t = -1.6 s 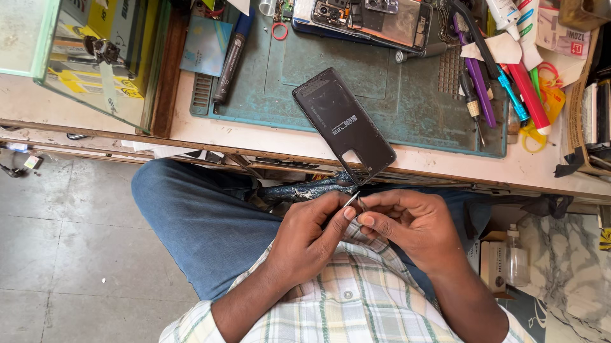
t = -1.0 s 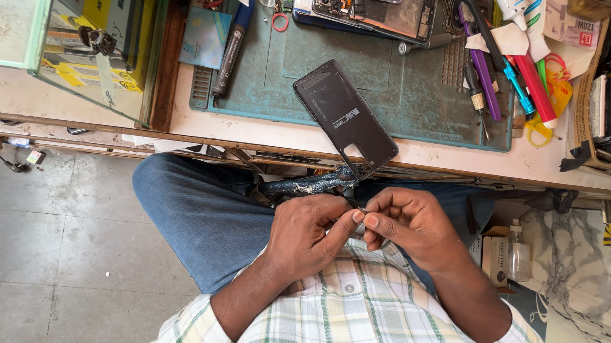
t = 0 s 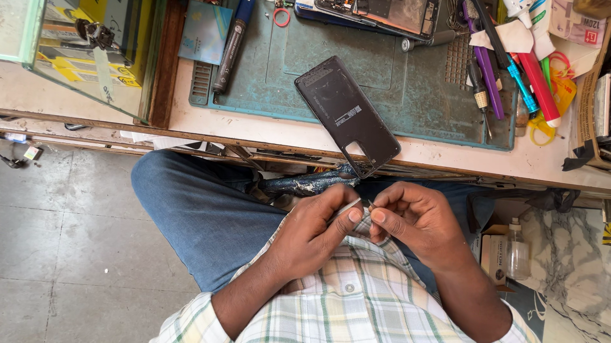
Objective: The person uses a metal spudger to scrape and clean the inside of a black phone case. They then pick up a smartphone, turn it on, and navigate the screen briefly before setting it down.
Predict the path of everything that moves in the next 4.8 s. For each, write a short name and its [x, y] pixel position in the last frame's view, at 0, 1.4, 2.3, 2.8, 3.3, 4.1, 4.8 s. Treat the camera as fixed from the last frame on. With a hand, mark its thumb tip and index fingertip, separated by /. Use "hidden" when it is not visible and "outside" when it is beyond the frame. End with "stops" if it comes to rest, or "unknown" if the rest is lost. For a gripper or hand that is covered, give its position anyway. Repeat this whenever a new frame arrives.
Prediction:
black phone back cover: [347, 116] [347, 116] [347, 116] [347, 116] [347, 116] [344, 106] [370, 119]
metal tweezers: [346, 208] [351, 211] hidden hidden [355, 219] [425, 151] [452, 142]
left hand: [360, 210]/[352, 218] [363, 214]/[359, 243] [365, 211]/[375, 214] [369, 228]/[376, 230] [356, 224]/[356, 218] [366, 149]/[367, 166] [358, 154]/[358, 180]
right hand: [383, 214]/[376, 210] [376, 219]/[370, 219] [470, 116]/[468, 110] [360, 233]/[355, 210] [371, 238]/[370, 225] [408, 141]/[430, 130] [425, 130]/[435, 120]

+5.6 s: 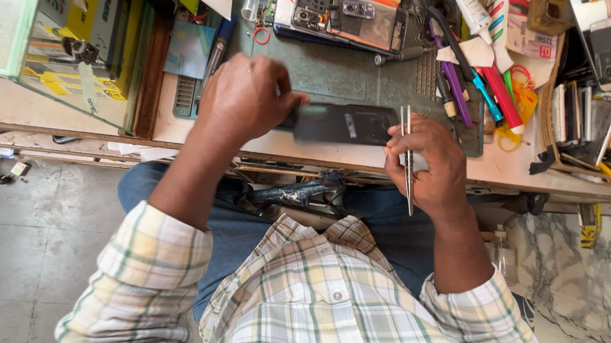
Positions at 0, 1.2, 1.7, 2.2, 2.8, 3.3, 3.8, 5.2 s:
black phone back cover: [339, 124] [323, 124] [318, 111] [317, 110] [318, 110] [319, 108] [318, 113] [317, 113]
metal tweezers: [408, 160] [436, 154] [428, 165] [418, 164] [414, 166] [401, 168] [409, 167] [406, 168]
left hand: [311, 95]/[283, 94] [360, 168]/[352, 127] [353, 143]/[346, 103] [355, 147]/[351, 102] [366, 182]/[360, 128] [366, 180]/[361, 127] [366, 182]/[358, 131] [366, 181]/[357, 131]
right hand: [385, 148]/[397, 147] [404, 146]/[413, 134] [396, 151]/[408, 148] [389, 149]/[397, 144] [387, 148]/[396, 146] [383, 149]/[390, 146] [385, 146]/[394, 146] [380, 147]/[392, 148]

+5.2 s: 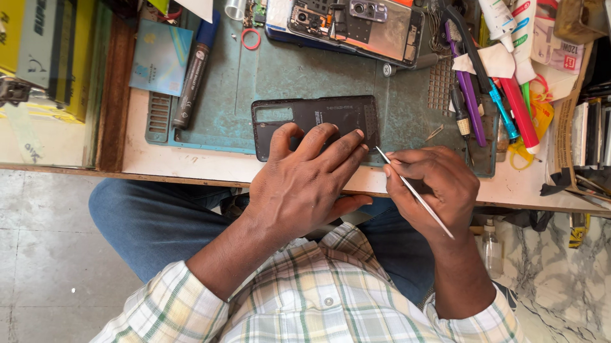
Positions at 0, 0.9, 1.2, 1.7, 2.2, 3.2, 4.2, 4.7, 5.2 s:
metal tweezers: [414, 191] [415, 193] [406, 193] [415, 193] [420, 190] [419, 186] [430, 181] [417, 187] [415, 186]
right hand: [386, 165]/[400, 167] [386, 167]/[399, 169] [382, 165]/[392, 167] [384, 167]/[398, 168] [394, 162]/[406, 163] [391, 159]/[403, 157] [399, 153]/[407, 149] [388, 159]/[398, 160] [389, 157]/[400, 159]

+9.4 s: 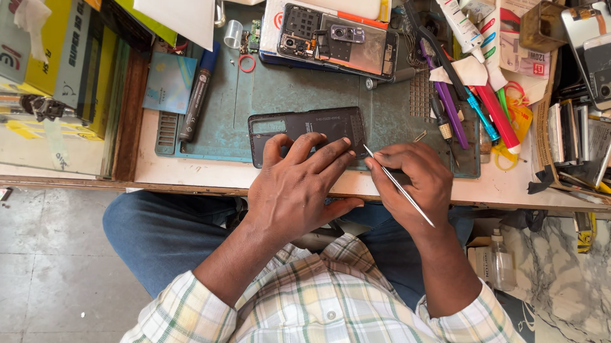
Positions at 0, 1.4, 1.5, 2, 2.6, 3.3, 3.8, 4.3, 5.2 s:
black phone back cover: [306, 136] [321, 140] stops
metal tweezers: [399, 186] [436, 182] [427, 189] [422, 187] [422, 186] [419, 193] [420, 194] [416, 192] [424, 215]
left hand: [359, 206]/[349, 151] [366, 217]/[342, 215] [361, 214]/[339, 193] [358, 207]/[356, 161] [358, 207]/[355, 160] [362, 205]/[356, 159] [360, 205]/[356, 159] [361, 206]/[356, 160] [360, 218]/[348, 216]
right hand: [371, 160]/[382, 161] [407, 175]/[416, 169] [389, 172]/[396, 168] [384, 164]/[393, 164] [388, 164]/[396, 164] [383, 168]/[391, 167] [387, 167]/[397, 167] [381, 168]/[390, 166] [391, 223]/[392, 208]

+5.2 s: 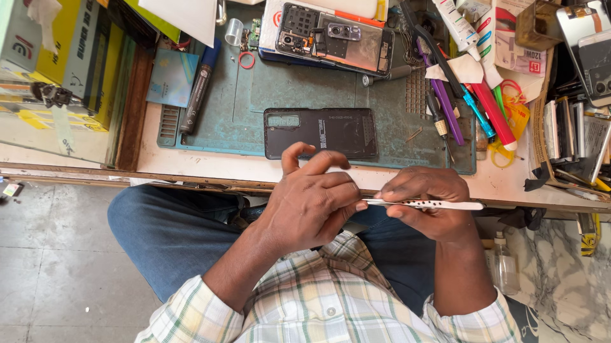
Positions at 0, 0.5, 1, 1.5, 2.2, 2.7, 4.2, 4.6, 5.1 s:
metal tweezers: [423, 204] [433, 170] [422, 184] [420, 183] [418, 186] [402, 180] [409, 178] [407, 178] [406, 174]
left hand: [360, 207]/[349, 205] [364, 200]/[363, 153] [368, 197]/[359, 141] stops
right hand: [391, 212]/[392, 198] [405, 163]/[412, 142] [397, 171]/[403, 161] [395, 167]/[402, 159] [393, 169]/[401, 162] [387, 164]/[391, 158] [388, 159]/[396, 156] [388, 158]/[395, 154] [388, 153]/[394, 149]

